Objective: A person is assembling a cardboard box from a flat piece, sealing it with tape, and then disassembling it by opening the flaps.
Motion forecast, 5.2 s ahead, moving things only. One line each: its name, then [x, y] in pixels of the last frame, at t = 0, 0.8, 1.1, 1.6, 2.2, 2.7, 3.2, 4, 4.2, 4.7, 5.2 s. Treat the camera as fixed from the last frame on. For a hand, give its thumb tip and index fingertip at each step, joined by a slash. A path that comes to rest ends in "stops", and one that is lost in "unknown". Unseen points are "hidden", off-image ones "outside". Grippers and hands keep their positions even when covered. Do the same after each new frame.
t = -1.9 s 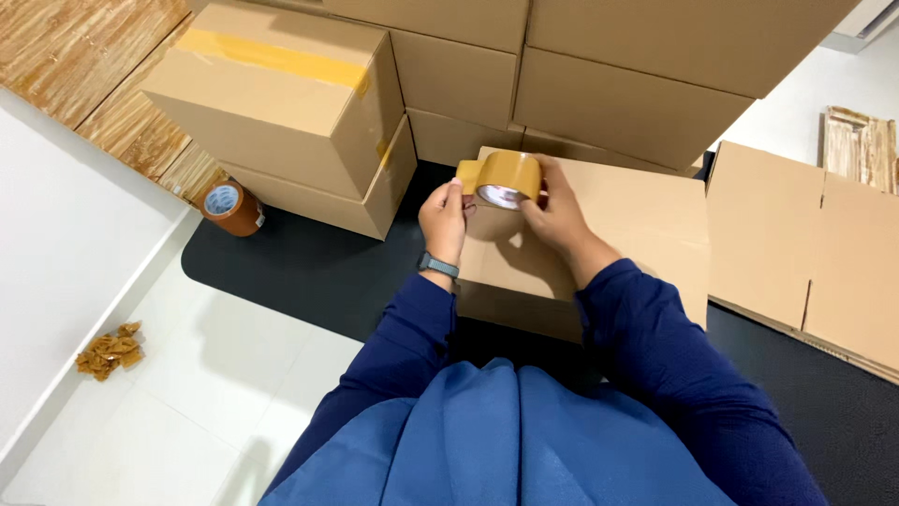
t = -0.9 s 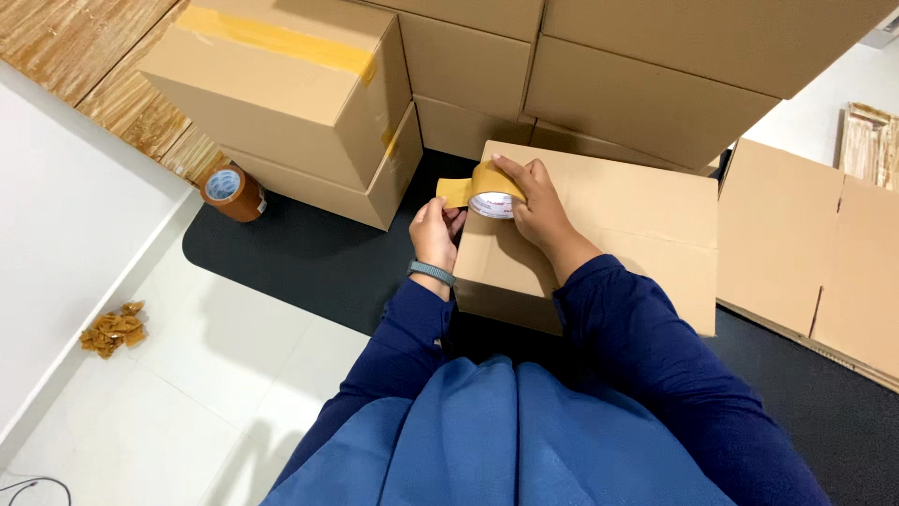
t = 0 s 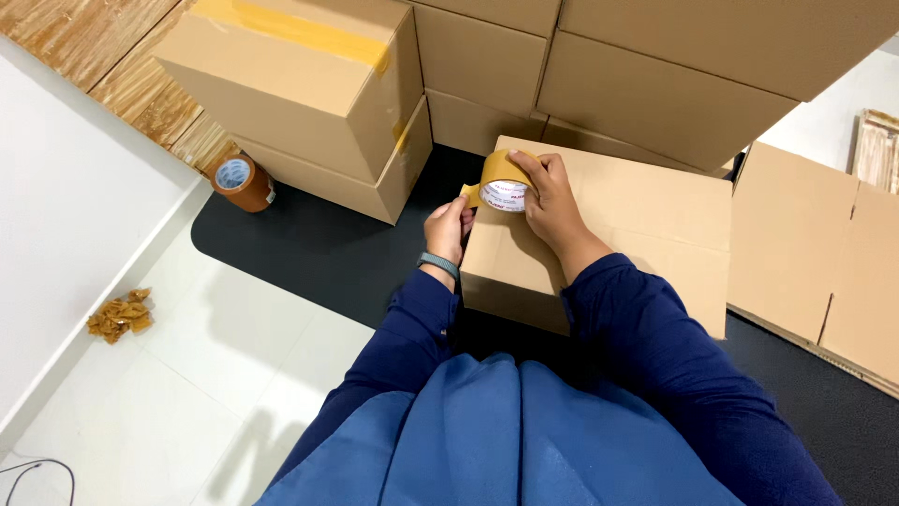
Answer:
roll of yellow-brown packing tape: [507, 181] [508, 184] [508, 184] [522, 187] [556, 195] [552, 199] [588, 209] [609, 214] [623, 218] [630, 218] [668, 226]
left hand: [467, 196]/[466, 203] [469, 208]/[451, 200] [511, 242]/[473, 190] [509, 239]/[474, 192] [517, 238]/[484, 187] [527, 241]/[497, 175] [528, 237]/[507, 186] [527, 235]/[514, 187] stops
right hand: [535, 189]/[511, 153] [532, 194]/[514, 157] [531, 195]/[517, 152] [542, 195]/[523, 149] [565, 208]/[568, 159] [569, 212]/[572, 170] [610, 216]/[587, 176] [633, 226]/[622, 177] [646, 227]/[624, 182] [644, 228]/[661, 193] [693, 239]/[684, 185]

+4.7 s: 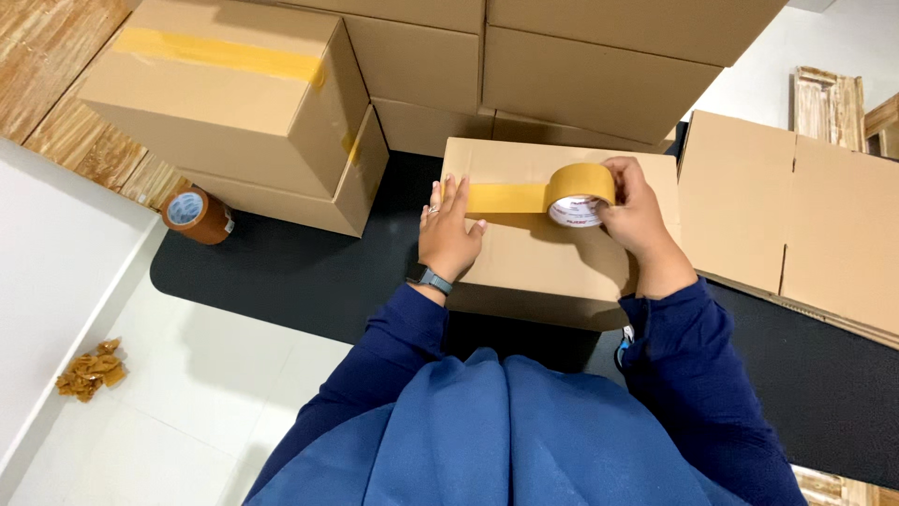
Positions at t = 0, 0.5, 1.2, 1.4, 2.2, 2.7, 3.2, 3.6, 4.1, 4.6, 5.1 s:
roll of yellow-brown packing tape: [580, 195] [615, 198] [643, 213] [646, 212] [676, 220] [684, 223] [724, 251] [727, 265] [721, 270] [707, 275] [705, 278]
left hand: [482, 225]/[466, 181] [483, 229]/[469, 184] [482, 229]/[489, 196] [482, 228]/[492, 197] [477, 234]/[481, 196] [477, 233]/[484, 195] [476, 231]/[480, 187] [477, 231]/[485, 189] [480, 233]/[487, 193] [495, 241]/[497, 205] [548, 250]/[514, 194]
right hand: [594, 203]/[605, 168] [640, 207]/[623, 157] [670, 205]/[648, 176] [670, 227]/[675, 172] [706, 204]/[720, 199] [708, 227]/[731, 193] [759, 260]/[741, 214] [751, 274]/[728, 230] [738, 260]/[719, 238] [728, 284]/[709, 243] [724, 281]/[707, 247]

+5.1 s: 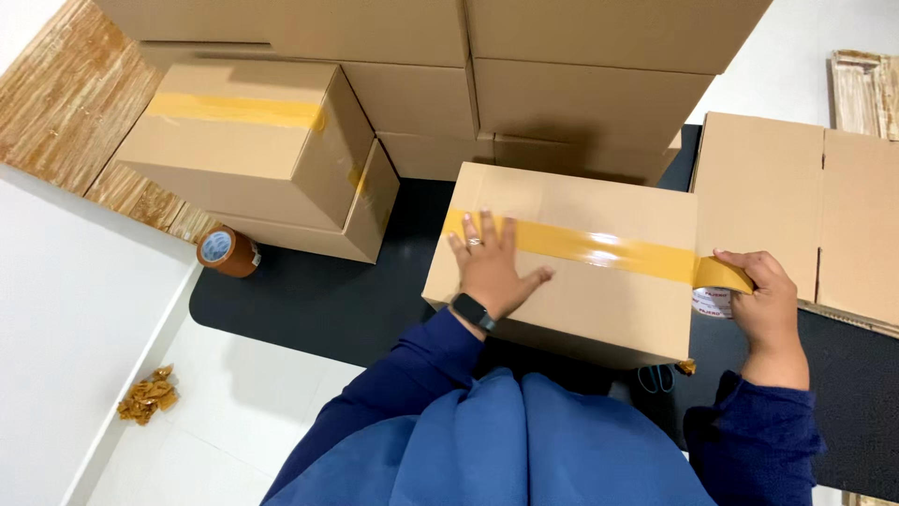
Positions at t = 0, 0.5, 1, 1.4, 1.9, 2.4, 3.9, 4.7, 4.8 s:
blue-handled scissors: [655, 374] [655, 374] [655, 374] [655, 374] [655, 374] [655, 374] [670, 361] [704, 350] [706, 346]
left hand: [545, 268]/[510, 214] [618, 300]/[609, 237] [668, 333]/[694, 268] [682, 277]/[689, 265] [723, 262]/[709, 266] [716, 275]/[739, 264] [740, 255]/[726, 287] [750, 252]/[734, 287] [750, 254]/[734, 288]
right hand: [740, 290]/[719, 254] [734, 296]/[715, 256] [736, 280]/[715, 256] [727, 291]/[736, 258] [727, 302]/[744, 283] [719, 305]/[738, 286] [653, 378]/[666, 367] [726, 380]/[694, 346] [722, 373]/[698, 342]

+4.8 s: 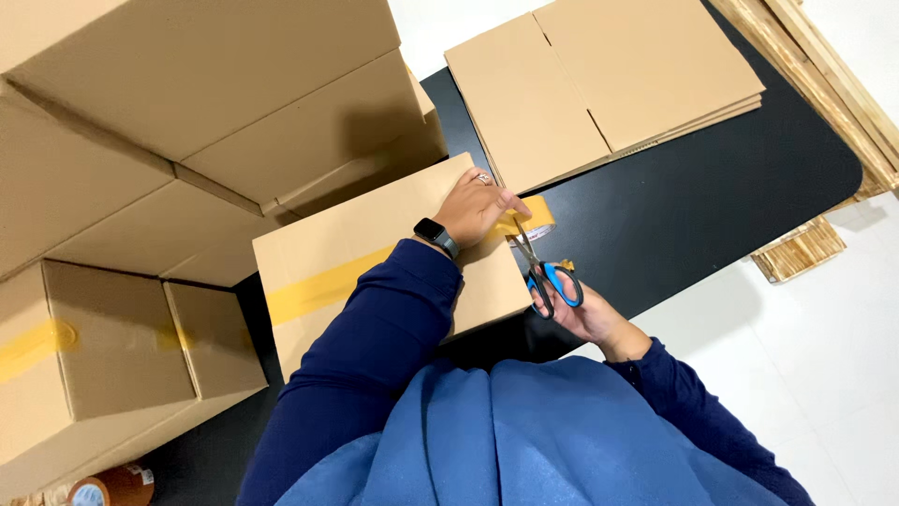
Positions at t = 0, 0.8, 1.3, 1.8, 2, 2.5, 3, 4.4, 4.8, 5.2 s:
cardboard box: [389, 266] [389, 266] [389, 266] [389, 266] [389, 266] [389, 266] [389, 266] [389, 266] [397, 278] [380, 302]
roll of yellow-brown packing tape: [528, 219] [528, 218] [521, 225] [513, 231] stops
left hand: [510, 188]/[527, 213] [510, 188]/[529, 211] [513, 191]/[528, 192] [508, 196]/[530, 188] [508, 198]/[529, 192] [502, 191]/[527, 185] [503, 191]/[529, 183] [458, 168]/[468, 146] [289, 304]/[259, 294] [353, 317]/[328, 284]
right hand: [565, 282]/[537, 268] [545, 270]/[527, 261] [542, 268]/[528, 262] [548, 282]/[556, 269] [537, 280]/[547, 273] [531, 215]/[515, 230] [503, 200]/[501, 211] [462, 247]/[483, 204] [451, 242]/[485, 199] [380, 310]/[376, 263]

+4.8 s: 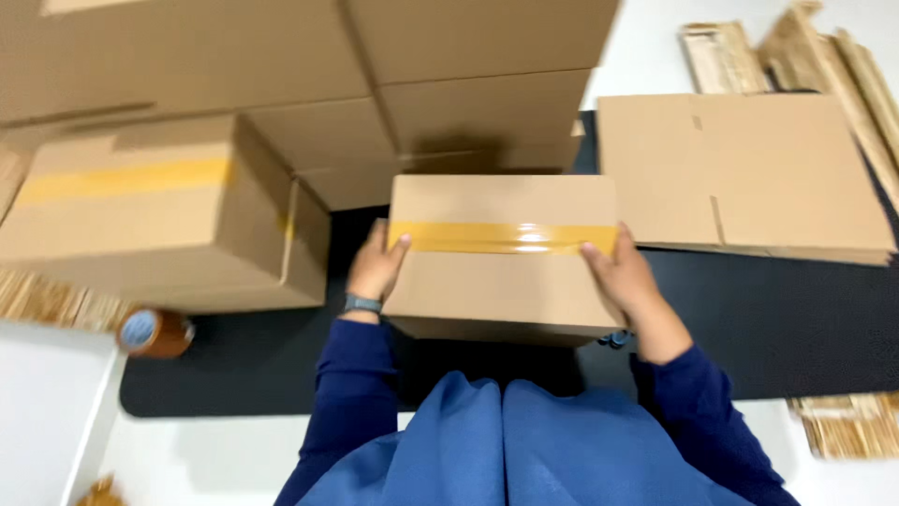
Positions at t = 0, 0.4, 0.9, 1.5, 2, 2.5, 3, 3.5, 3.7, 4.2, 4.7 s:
cardboard box: [503, 256] [492, 263] [492, 263] [499, 264] [495, 265] [504, 271] [493, 274] [493, 268] [494, 266] [491, 276] [492, 252]
left hand: [413, 233]/[386, 215] [465, 266]/[454, 229] [444, 269]/[438, 245] [397, 235]/[369, 229] [395, 240]/[387, 229] [405, 344]/[373, 289] [396, 374]/[393, 328] [376, 230]/[374, 238] [400, 215]/[402, 227] [361, 239]/[368, 231] [355, 307]/[376, 284]
right hand: [577, 241]/[616, 221] [486, 271]/[499, 232] [568, 263]/[559, 247] [587, 240]/[610, 223] [578, 234]/[588, 223] [608, 310]/[630, 286] [594, 350]/[599, 321] [585, 216]/[582, 219] [565, 198]/[575, 215] [599, 220]/[601, 216] [593, 289]/[605, 266]

